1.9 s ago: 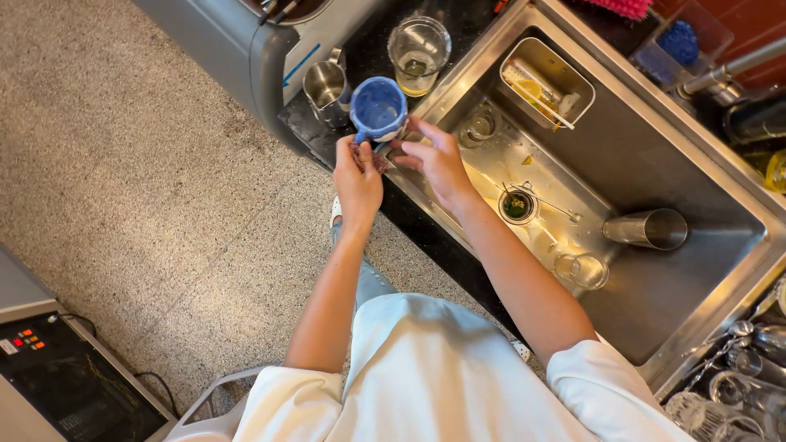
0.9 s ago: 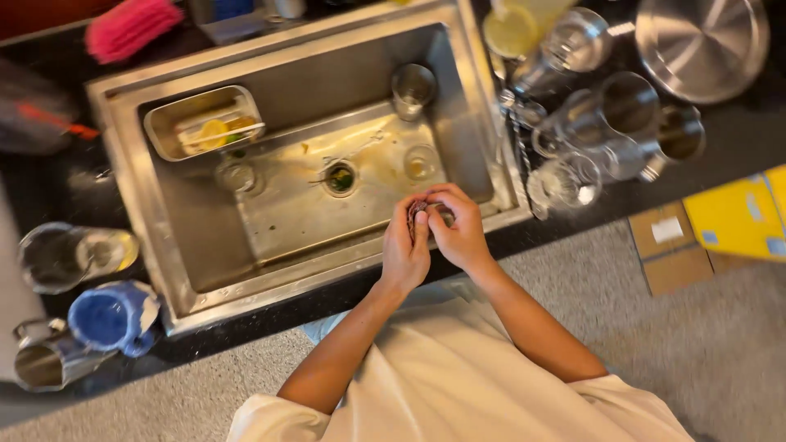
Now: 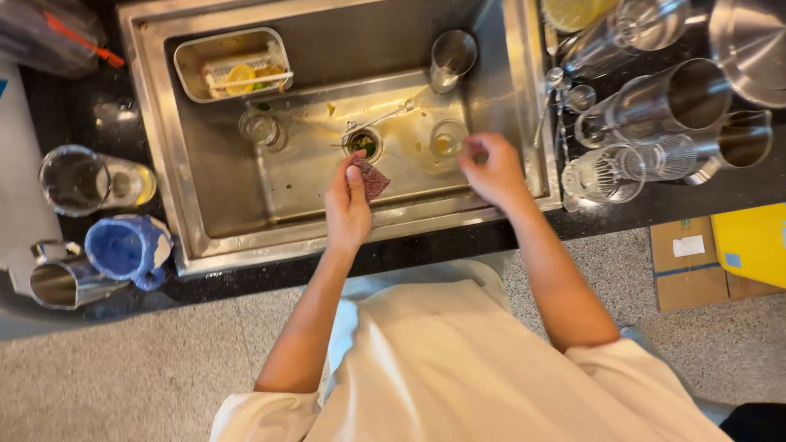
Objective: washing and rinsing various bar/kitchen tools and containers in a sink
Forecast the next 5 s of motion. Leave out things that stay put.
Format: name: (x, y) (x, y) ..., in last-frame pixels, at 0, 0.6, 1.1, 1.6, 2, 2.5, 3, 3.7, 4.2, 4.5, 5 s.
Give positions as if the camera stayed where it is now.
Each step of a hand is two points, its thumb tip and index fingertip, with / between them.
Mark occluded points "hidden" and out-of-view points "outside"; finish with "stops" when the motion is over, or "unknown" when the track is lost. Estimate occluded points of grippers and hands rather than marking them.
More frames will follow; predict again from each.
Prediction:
maroon scouring pad: (368, 177) (365, 187) (344, 177) (347, 169) (338, 155) (392, 173) (381, 169) (361, 145) (403, 182) (406, 168) (409, 167)
clear glass cup with handle: (447, 141) (442, 143) (393, 148) (392, 146) (409, 161) (423, 185) (379, 181) (388, 151) (413, 159) (394, 166) (401, 166)
left hand: (348, 165)/(359, 153) (360, 184)/(360, 179) (358, 169)/(338, 159) (376, 165)/(360, 163) (336, 152)/(336, 138) (382, 181)/(389, 155) (375, 172)/(375, 172) (362, 141)/(372, 146) (382, 199)/(397, 170) (419, 218)/(408, 189) (416, 209)/(422, 168)
right hand: (461, 157)/(467, 141) (447, 169)/(441, 113) (406, 159)/(389, 112) (407, 113)/(380, 139) (424, 127)/(388, 146) (428, 181)/(396, 178) (366, 207)/(370, 164) (409, 141)/(389, 136) (422, 110)/(410, 121) (408, 129)/(401, 137) (414, 126)/(414, 133)

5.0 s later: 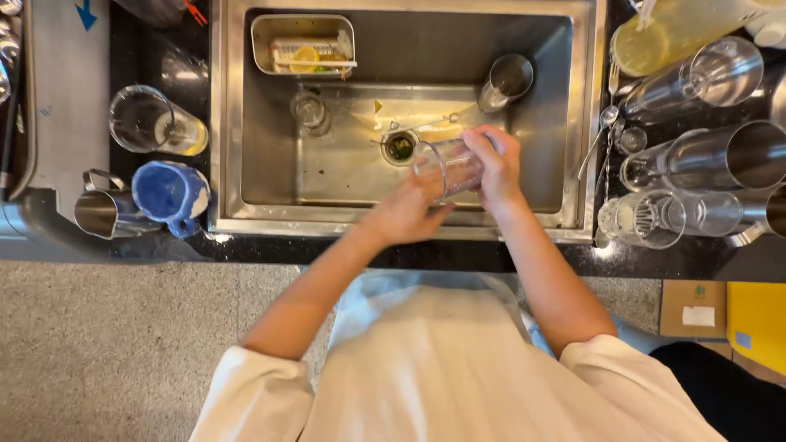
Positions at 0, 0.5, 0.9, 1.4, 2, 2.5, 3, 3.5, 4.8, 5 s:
maroon scouring pad: (457, 169) (468, 173) (449, 159) (428, 133) (442, 140) (437, 119) (442, 124) (413, 116) (431, 90) (458, 108)
clear glass cup with handle: (448, 167) (468, 168) (462, 150) (457, 160) (459, 147) (460, 136) (451, 155) (471, 123) (457, 125) (449, 143)
left hand: (454, 212)/(471, 173) (447, 217)/(475, 183) (450, 178)/(454, 165) (444, 143)/(445, 126) (474, 173)/(416, 101) (462, 167)/(439, 91) (453, 183)/(469, 129) (415, 120)/(444, 99) (392, 100)/(424, 63) (429, 106)/(468, 86)
right hand: (470, 131)/(467, 138) (481, 152)/(481, 137) (477, 144)/(482, 133) (460, 165)/(442, 149) (506, 137)/(446, 129) (462, 153)/(479, 122) (471, 168)/(469, 170) (482, 148)/(477, 153) (488, 149)/(478, 153) (480, 161)/(477, 162)

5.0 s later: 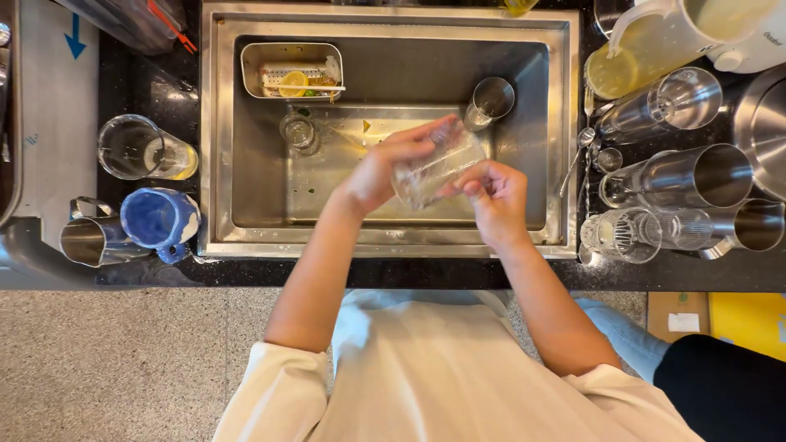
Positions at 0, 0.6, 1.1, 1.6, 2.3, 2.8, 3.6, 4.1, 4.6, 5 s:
maroon scouring pad: (445, 133) (414, 161) (392, 184) (355, 194) (262, 176) (285, 215) (565, 219) (595, 219) (586, 223) (590, 226)
clear glass cup with handle: (437, 165) (469, 166) (451, 176) (414, 180) (239, 108) (333, 181) (635, 224) (694, 235) (659, 229) (673, 232)
left hand: (417, 132)/(453, 112) (421, 169)/(420, 150) (411, 183)/(402, 174) (367, 186)/(365, 184) (269, 168)/(226, 150) (297, 207)/(298, 205) (573, 243)/(598, 188) (608, 253)/(614, 194) (599, 252)/(604, 203) (605, 255)/(610, 203)
right hand: (467, 182)/(464, 183) (488, 173)/(481, 176) (464, 185)/(458, 187) (430, 193)/(423, 194) (257, 136)/(255, 135) (348, 207)/(346, 210) (611, 274)/(620, 252) (677, 278)/(688, 268) (645, 268)/(653, 253) (643, 255)/(668, 244)

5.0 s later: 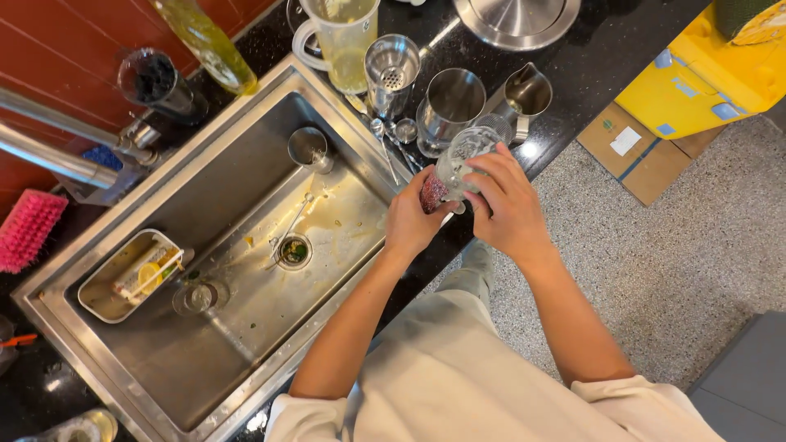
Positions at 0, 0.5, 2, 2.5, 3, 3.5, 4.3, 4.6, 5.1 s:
maroon scouring pad: (432, 193) (382, 215) (263, 293) (263, 295) (256, 293) (247, 235) (298, 278) (285, 278) (312, 282)
steel cocktail shaker tin: (311, 150) (311, 150) (334, 212) (354, 217) (333, 223) (286, 225) (295, 255) (297, 267) (304, 260)
left hand: (459, 204)/(430, 165) (400, 221)/(371, 194) (275, 284)/(251, 289) (273, 287)/(250, 293) (258, 282)/(254, 282) (248, 236)/(219, 222) (292, 298)/(279, 260) (276, 282)/(269, 278) (309, 291)/(301, 281)
right hand: (467, 194)/(467, 178) (406, 235)/(403, 234) (337, 177)/(340, 178) (359, 187)/(359, 188) (333, 187)/(336, 188) (317, 215)/(306, 221) (332, 243)/(316, 249) (332, 250)/(318, 261) (342, 245)/(326, 255)

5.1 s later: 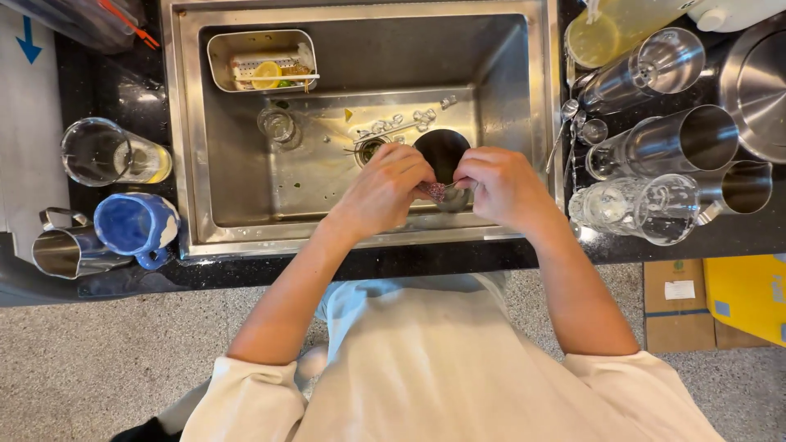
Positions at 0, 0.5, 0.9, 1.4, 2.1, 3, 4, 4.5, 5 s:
maroon scouring pad: (436, 190) (424, 166) (419, 154) (426, 129) (454, 175) hidden hidden hidden hidden
steel cocktail shaker tin: (445, 167) (443, 159) (450, 139) (455, 127) (471, 130) (451, 181) (460, 154) (471, 154) (443, 158)
left hand: (425, 195)/(429, 182) (417, 174)/(425, 172) (425, 159)/(430, 155) (434, 139)/(430, 143) (446, 175)/(451, 166) (455, 188)/(474, 169) (418, 200)/(440, 183) (429, 215)/(462, 167) (436, 195)/(438, 180)
right hand: (480, 182)/(463, 178) (462, 185)/(492, 108) (455, 202)/(447, 155) (460, 172)/(475, 117) (526, 102)/(491, 106) (492, 164)/(477, 121) (487, 102)/(474, 108) (520, 117)/(491, 109) (492, 138)/(477, 118)

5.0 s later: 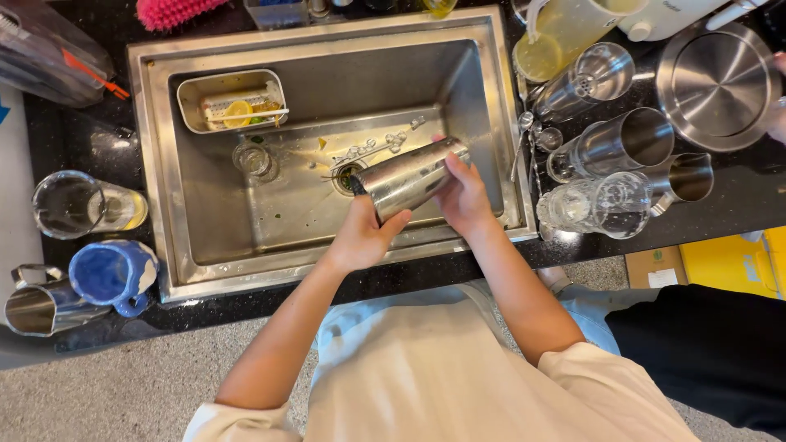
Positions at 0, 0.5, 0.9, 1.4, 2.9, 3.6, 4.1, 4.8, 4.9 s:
maroon scouring pad: hidden hidden hidden (333, 184) (296, 200) (286, 207) (281, 211) (217, 204) (206, 197)
steel cocktail shaker tin: (411, 178) (417, 192) (411, 186) (384, 156) (368, 147) (322, 165) (85, 112) (23, 132) (12, 128)
left hand: (409, 213)/(409, 199) (391, 245)/(393, 238) (414, 224)/(414, 182) (363, 192)/(353, 174) (288, 159)/(344, 147) (282, 164)/(276, 143) (239, 200)/(287, 196) (159, 195)/(217, 181) (144, 191)/(205, 177)
right hand: (454, 155)/(439, 137) (446, 149)/(430, 156) (448, 155)/(435, 128) (423, 143)/(406, 153) (416, 166)/(418, 152) (334, 184)/(342, 177) (137, 143)/(132, 137) (69, 143)/(45, 136) (60, 146)/(25, 133)

